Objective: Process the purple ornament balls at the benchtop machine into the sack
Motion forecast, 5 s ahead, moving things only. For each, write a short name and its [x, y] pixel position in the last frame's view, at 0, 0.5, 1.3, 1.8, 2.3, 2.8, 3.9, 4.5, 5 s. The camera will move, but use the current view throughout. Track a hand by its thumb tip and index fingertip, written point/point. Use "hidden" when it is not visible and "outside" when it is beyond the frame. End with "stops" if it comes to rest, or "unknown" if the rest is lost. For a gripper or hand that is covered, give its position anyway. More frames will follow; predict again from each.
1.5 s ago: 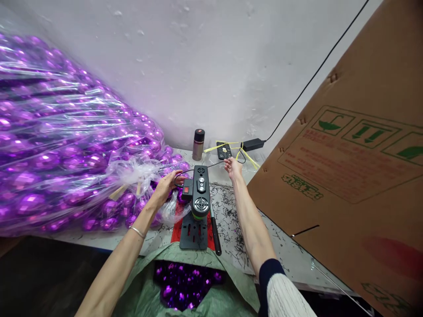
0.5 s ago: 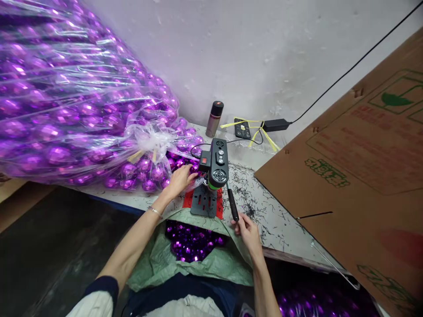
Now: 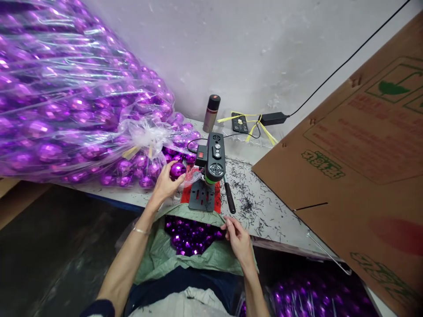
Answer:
black drill press lever: [230, 198] [230, 198] [230, 198] [230, 198] [230, 198] [222, 206] [220, 207] [229, 205] [225, 206]
purple ornament ball: [177, 171] [192, 190] [204, 190] [204, 192] [204, 190] [206, 191] [205, 190] [203, 205] hidden
left hand: [186, 175]/[178, 162] [194, 188]/[193, 186] [208, 196]/[201, 182] [207, 198]/[202, 185] [208, 196]/[203, 183] [208, 197]/[204, 183] [207, 197]/[203, 183] [207, 220]/[200, 197] [182, 163]/[186, 159]
right hand: [227, 220]/[221, 219] [211, 228]/[204, 227] [214, 229]/[207, 230] [215, 229]/[208, 229] [223, 210]/[232, 196] [218, 204]/[214, 210] [218, 208]/[212, 212] [225, 196]/[216, 206] [221, 199]/[215, 210]

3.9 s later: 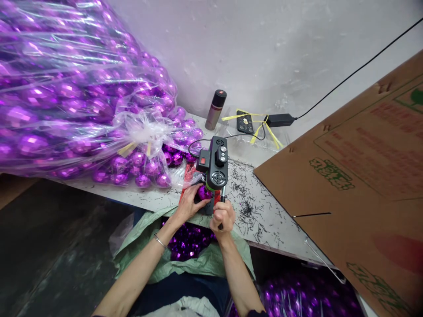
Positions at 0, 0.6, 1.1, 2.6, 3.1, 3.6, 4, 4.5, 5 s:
black drill press lever: [221, 214] [232, 214] [227, 213] [230, 213] [237, 208] [235, 211] [226, 214] stops
purple ornament ball: [205, 192] [202, 208] hidden hidden hidden hidden hidden hidden hidden
purple ornament ball: hidden hidden hidden [178, 199] [195, 191] [206, 194] stops
left hand: [207, 199]/[203, 184] [206, 223]/[200, 200] [181, 161]/[187, 157] [185, 199]/[176, 188] [198, 190]/[193, 183] [208, 201]/[204, 185] stops
right hand: [219, 215]/[213, 218] [228, 204]/[219, 215] [224, 207]/[217, 218] [226, 205]/[219, 218] [231, 196]/[225, 212] [229, 200]/[221, 212] [224, 209]/[215, 218] [222, 214]/[214, 217] [222, 214]/[213, 216]

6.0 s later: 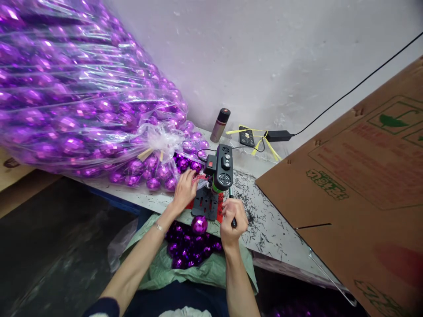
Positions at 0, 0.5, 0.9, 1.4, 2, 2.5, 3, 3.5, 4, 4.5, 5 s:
black drill press lever: [233, 214] [233, 214] [240, 207] [238, 210] [236, 212] [228, 217] [227, 218] [228, 218] [230, 216] [232, 216] [241, 207]
purple ornament ball: hidden [189, 173] [193, 192] [204, 198] [208, 198] [208, 200] [209, 200] [209, 200] [207, 215] hidden hidden
purple ornament ball: hidden hidden [200, 172] [200, 172] [200, 172] [200, 172] [200, 172] [200, 172] [200, 172] [198, 174] [197, 199]
left hand: [196, 181]/[196, 172] [196, 176]/[190, 165] [198, 195]/[193, 184] [206, 204]/[204, 190] [212, 206]/[209, 190] [212, 206]/[209, 191] [213, 207]/[209, 191] [214, 208]/[210, 190] [197, 198]/[200, 188] [199, 181]/[197, 169] [199, 200]/[194, 192]
right hand: [231, 206]/[222, 217] [230, 206]/[221, 216] [235, 195]/[228, 209] [234, 200]/[226, 211] [232, 202]/[224, 211] [225, 214]/[217, 218] [225, 216]/[218, 219] [229, 211]/[220, 218] [228, 209]/[220, 218] [229, 207]/[221, 217] [236, 195]/[229, 211]

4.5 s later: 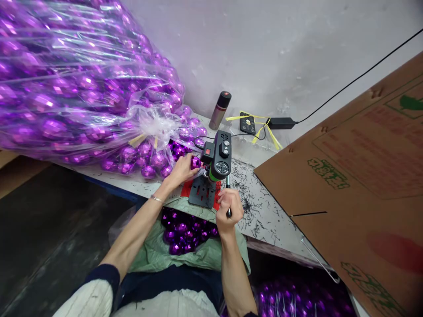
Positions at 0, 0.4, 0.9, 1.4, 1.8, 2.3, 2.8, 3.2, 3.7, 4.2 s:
black drill press lever: [229, 204] [239, 196] [236, 199] [236, 200] [235, 201] [227, 205] [225, 206] [225, 206] [221, 205] [230, 203]
purple ornament ball: [196, 162] [194, 187] [204, 184] [206, 187] [206, 187] [206, 187] [207, 187] [207, 187] [206, 187] [199, 211]
left hand: [197, 169]/[195, 157] [196, 188]/[191, 180] [208, 190]/[201, 178] [208, 195]/[204, 180] [208, 195]/[203, 180] [208, 195]/[203, 182] [208, 195]/[204, 181] [209, 195]/[204, 182] [209, 195]/[204, 182] [203, 217]/[201, 194]
right hand: [226, 195]/[218, 206] [235, 184]/[226, 199] [232, 188]/[224, 200] [231, 189]/[223, 201] [231, 190]/[223, 202] [226, 198]/[216, 205] [223, 202]/[214, 207] [223, 203]/[215, 208] [222, 202]/[214, 208] [228, 195]/[219, 205]

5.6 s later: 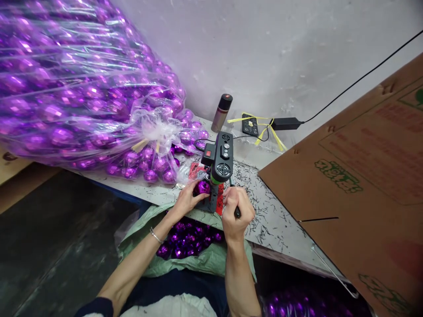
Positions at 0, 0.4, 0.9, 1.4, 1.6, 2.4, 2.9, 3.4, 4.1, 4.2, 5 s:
black drill press lever: [235, 203] [235, 205] [230, 208] [226, 210] [226, 211] [226, 210] [238, 202] [230, 208] [229, 208] [230, 207] [237, 202]
purple ornament ball: hidden hidden hidden hidden hidden hidden hidden hidden [189, 153] [188, 158] [205, 190]
left hand: [207, 194]/[202, 180] [210, 198]/[207, 182] [211, 199]/[208, 181] [212, 199]/[208, 182] [212, 199]/[208, 182] [212, 199]/[208, 182] [211, 201]/[207, 184] [190, 175]/[193, 167] [195, 156]/[188, 152] [192, 156]/[184, 151] [209, 197]/[204, 183]
right hand: [232, 193]/[223, 205] [231, 194]/[222, 206] [227, 201]/[218, 208] [225, 206]/[215, 210] [225, 206]/[215, 211] [224, 208]/[215, 212] [234, 193]/[225, 206] [228, 200]/[219, 211] [227, 199]/[218, 210] [228, 197]/[219, 209] [233, 191]/[224, 202]

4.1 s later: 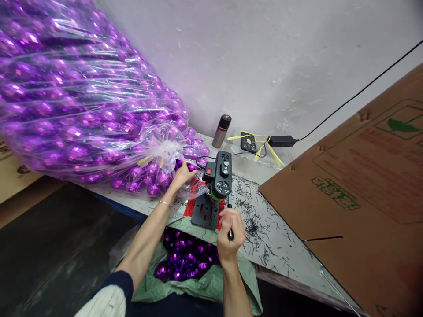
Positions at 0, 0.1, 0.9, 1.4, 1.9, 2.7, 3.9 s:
black drill press lever: [230, 225] [231, 224] [237, 219] [230, 226] [227, 228] [233, 226] [233, 223]
purple ornament ball: [191, 168] [190, 173] [206, 205] [209, 206] [210, 206] [210, 206] hidden
left hand: [197, 171]/[190, 166] [194, 171]/[187, 166] [210, 213]/[206, 198] [212, 213]/[208, 198] [212, 214]/[207, 198] [213, 214]/[207, 197] [190, 200]/[185, 190]
right hand: [228, 215]/[219, 226] [229, 214]/[220, 226] [233, 207]/[224, 218] [227, 218]/[218, 226] [226, 224]/[216, 228] [230, 216]/[220, 225] [231, 213]/[222, 225]

